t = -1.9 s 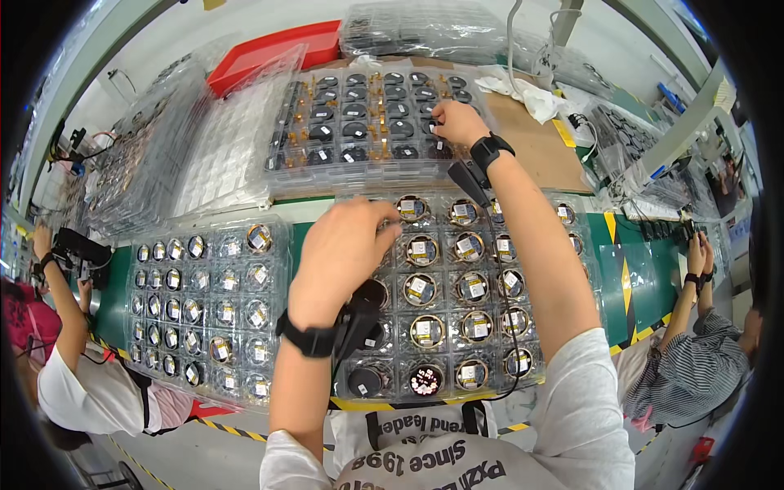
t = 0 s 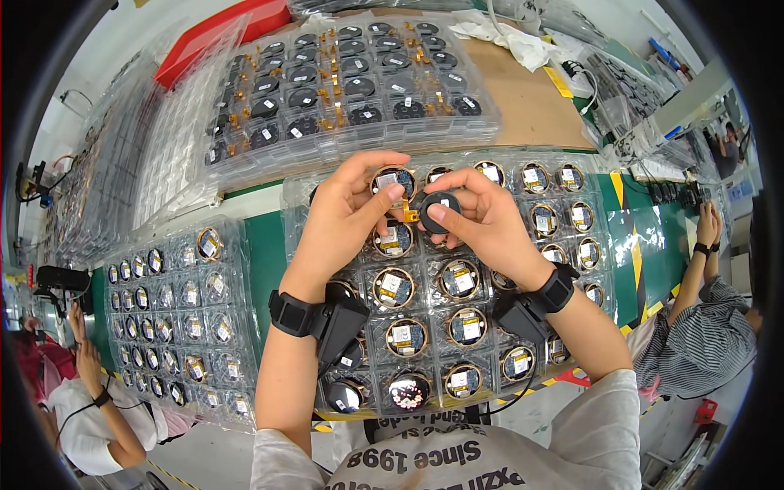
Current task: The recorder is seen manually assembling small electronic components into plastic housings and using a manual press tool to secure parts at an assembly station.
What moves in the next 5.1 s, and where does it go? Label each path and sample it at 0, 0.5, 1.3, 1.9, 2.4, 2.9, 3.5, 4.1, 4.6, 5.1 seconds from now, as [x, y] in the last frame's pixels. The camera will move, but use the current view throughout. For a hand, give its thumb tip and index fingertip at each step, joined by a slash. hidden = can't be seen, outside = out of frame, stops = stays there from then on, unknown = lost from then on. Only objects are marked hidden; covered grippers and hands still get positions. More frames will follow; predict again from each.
gold-rimmed watch housing: [392, 185] [388, 187] [382, 190] [395, 187] [407, 196] [414, 196] [409, 203] [381, 190] [386, 188] [379, 188]
round black screen with ribbon cable: [440, 212] [440, 213] [428, 219] [417, 229] [426, 226] [416, 203] [410, 208] [381, 189] [386, 186] [379, 186]
round black screen with ribbon cable: [358, 88] [358, 88] [358, 88] [358, 88] [358, 88] [358, 88] [358, 88] [358, 88] [366, 77] [436, 182]
right hand: [434, 211]/[429, 192] [434, 211]/[432, 192] [428, 219]/[423, 195] [428, 237]/[408, 209] [430, 227]/[424, 212] [437, 208]/[436, 196] [433, 212]/[428, 192] [384, 106]/[386, 89] [361, 85]/[383, 71] [441, 181]/[447, 159]

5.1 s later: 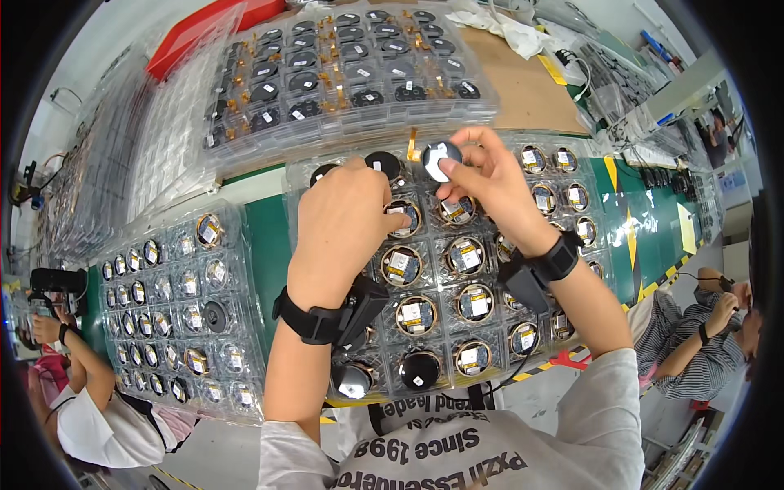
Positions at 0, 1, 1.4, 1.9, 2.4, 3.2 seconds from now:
gold-rimmed watch housing: [402, 218] [399, 151] [398, 154] [396, 155] [395, 158] [387, 164]
round black screen with ribbon cable: [441, 160] [445, 173] [446, 173] [448, 172] [448, 171] [438, 177]
left hand: [394, 219]/[373, 207] [407, 159]/[411, 128] [406, 158]/[412, 130] [407, 161]/[411, 136] [404, 160]/[408, 135] [397, 166]/[400, 145]
right hand: [445, 159]/[450, 139] [452, 169]/[446, 154] [453, 168]/[447, 154] [454, 168]/[446, 150] [453, 169]/[445, 147] [447, 178]/[437, 156]

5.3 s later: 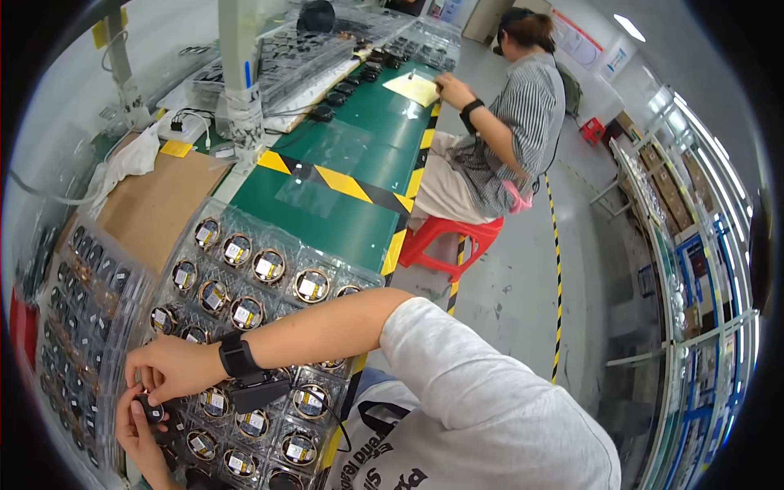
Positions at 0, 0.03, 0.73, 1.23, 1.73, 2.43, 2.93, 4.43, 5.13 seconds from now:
gold-rimmed watch housing: [149, 409] [147, 413] [151, 423] [167, 430] [176, 428] [176, 413] [176, 413] hidden hidden
round black screen with ribbon cable: [152, 409] [150, 413] [153, 422] [168, 428] [175, 429] [174, 413] [174, 413] hidden hidden
gold-rimmed watch housing: [203, 446] [203, 446] [203, 446] [203, 446] [203, 446] [203, 446] hidden [152, 398] [152, 399]
round black screen with ribbon cable: [76, 388] [76, 388] [76, 388] [76, 388] [76, 388] [76, 388] [79, 376] [167, 394] [170, 396]
left hand: [133, 399]/[136, 385] [131, 404]/[134, 391] [134, 413]/[134, 409] [152, 421]/[148, 415] [169, 424]/[161, 421] [205, 447]/[191, 442] [204, 445]/[200, 442] [157, 404]/[140, 375] [155, 398]/[145, 378]
right hand: [157, 403]/[140, 382] [155, 408]/[138, 388] [148, 394]/[145, 399] [160, 394]/[155, 399] [163, 387]/[158, 384] [90, 346]/[85, 337] [87, 371]/[79, 355] [177, 375]/[161, 363] [183, 380]/[164, 367]

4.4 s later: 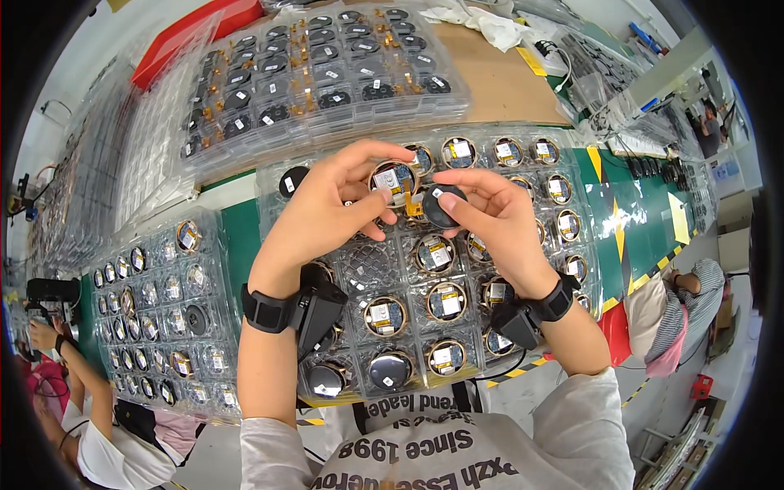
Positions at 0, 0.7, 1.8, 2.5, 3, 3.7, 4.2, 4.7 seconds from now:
gold-rimmed watch housing: [392, 184] [391, 184] [356, 186] [358, 185] [358, 183] [359, 177] [363, 182] [369, 186]
round black screen with ribbon cable: [443, 205] [443, 209] [406, 234] [390, 220] [392, 216] [406, 231] [414, 232] [414, 223]
left hand: [395, 194]/[408, 158] [402, 188]/[408, 165] [362, 181]/[365, 165] [362, 180]/[362, 167] [364, 179]/[367, 166] [366, 176]/[368, 160] [370, 178]/[374, 161] [375, 186]/[383, 167]
right hand: [448, 201]/[437, 175] [444, 209]/[434, 180] [401, 250]/[392, 224] unknown

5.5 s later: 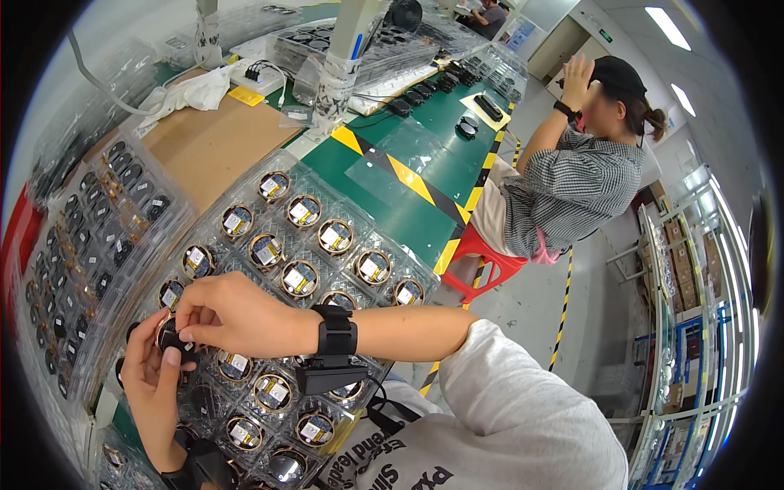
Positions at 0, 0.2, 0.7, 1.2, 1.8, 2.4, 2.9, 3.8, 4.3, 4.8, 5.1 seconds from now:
gold-rimmed watch housing: [173, 337] [168, 339] [164, 341] [146, 362] [148, 360] [155, 360] [158, 363] hidden hidden hidden hidden
round black screen with ribbon cable: [178, 341] [172, 342] [167, 342] [148, 360] [149, 358] [155, 359] [158, 362] hidden hidden hidden hidden
left hand: [166, 341]/[159, 313] [168, 342]/[160, 313] [163, 337]/[159, 317] [147, 345]/[148, 338] [151, 343]/[147, 339] [156, 345]/[152, 335] [165, 352]/[163, 336] [182, 375]/[176, 363] [173, 375]/[170, 361] [167, 374]/[166, 363] [167, 373]/[168, 358]
right hand: [190, 338]/[190, 328] [187, 339]/[190, 328] [179, 337]/[185, 323] [278, 293]/[270, 272] [363, 291]/[353, 279] [461, 379]/[467, 359] [452, 458]/[450, 444] [440, 412]/[436, 409] [484, 257]/[480, 252] [585, 94]/[602, 83] [558, 98]/[560, 81]

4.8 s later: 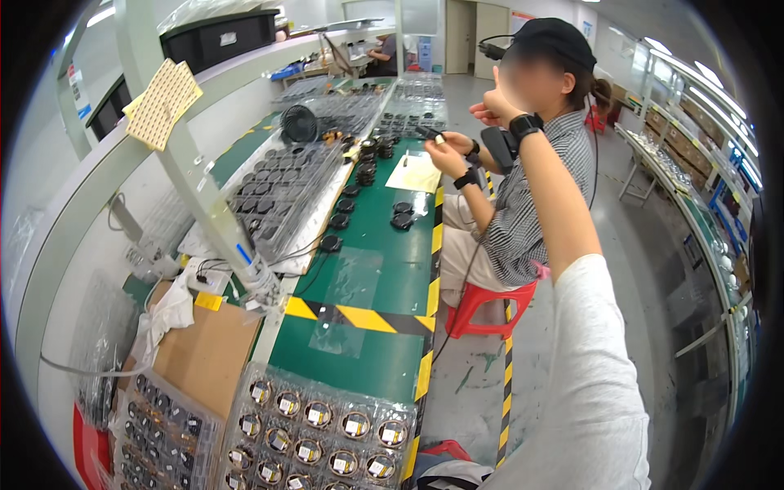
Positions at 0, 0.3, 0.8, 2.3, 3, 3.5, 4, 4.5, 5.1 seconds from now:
round black screen with ribbon cable: hidden hidden hidden outside outside [205, 477] outside outside outside
right hand: [482, 106]/[492, 75] [456, 139]/[450, 115] [383, 361]/[398, 364] [184, 489]/[177, 482] [156, 485]/[150, 474] [202, 455]/[201, 447] [236, 474]/[224, 465] outside outside

